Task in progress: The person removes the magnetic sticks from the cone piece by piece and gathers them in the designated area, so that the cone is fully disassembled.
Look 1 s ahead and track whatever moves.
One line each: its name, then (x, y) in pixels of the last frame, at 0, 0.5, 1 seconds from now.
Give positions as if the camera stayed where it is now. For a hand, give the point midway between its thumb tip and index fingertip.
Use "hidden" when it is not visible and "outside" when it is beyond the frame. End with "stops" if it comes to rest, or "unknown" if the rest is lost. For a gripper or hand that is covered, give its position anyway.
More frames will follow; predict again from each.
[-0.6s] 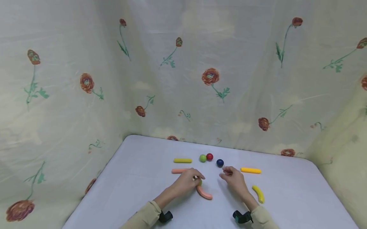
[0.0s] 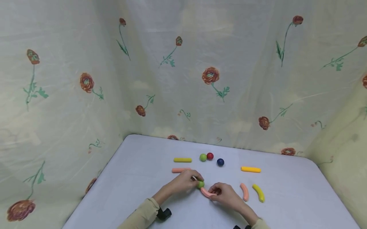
green magnetic ball: (201, 184) (209, 197) (209, 196)
curved pink magnetic stick: (206, 193) (216, 191) (215, 188)
left hand: (204, 178) (213, 191) (213, 189)
right hand: (211, 189) (217, 182) (217, 179)

